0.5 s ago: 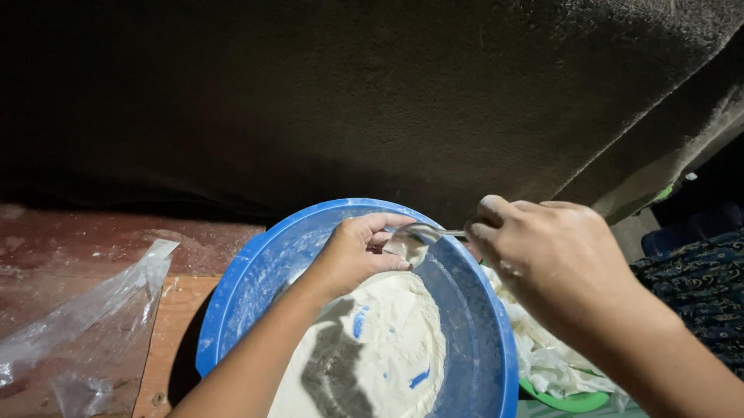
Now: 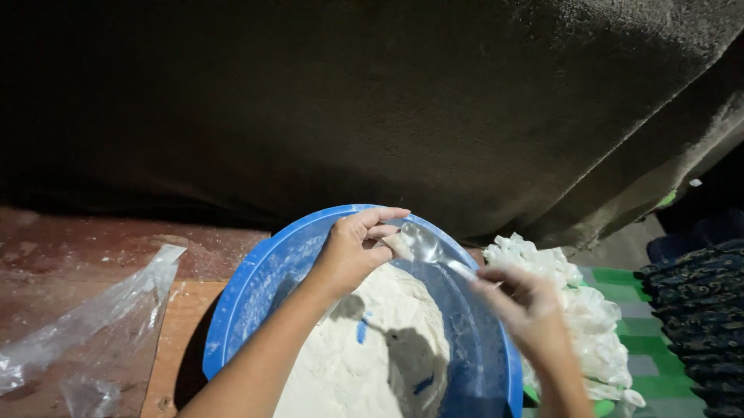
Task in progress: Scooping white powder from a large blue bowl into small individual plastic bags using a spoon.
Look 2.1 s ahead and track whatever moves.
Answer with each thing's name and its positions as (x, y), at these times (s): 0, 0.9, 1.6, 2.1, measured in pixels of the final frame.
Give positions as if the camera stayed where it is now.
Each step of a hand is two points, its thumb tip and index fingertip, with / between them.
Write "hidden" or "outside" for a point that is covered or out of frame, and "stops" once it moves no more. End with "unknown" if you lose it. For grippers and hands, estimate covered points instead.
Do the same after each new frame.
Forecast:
metal spoon: (442, 258) (415, 275) (472, 271) (456, 223)
small plastic bag of powder: (393, 246) (369, 246) (380, 256) (378, 263)
left hand: (397, 247)/(410, 215) (383, 231)/(386, 198) (396, 243)/(402, 209) (400, 243)/(404, 209)
right hand: (476, 288)/(470, 283) (446, 299)/(441, 293) (531, 289)/(515, 271) (517, 227)/(507, 215)

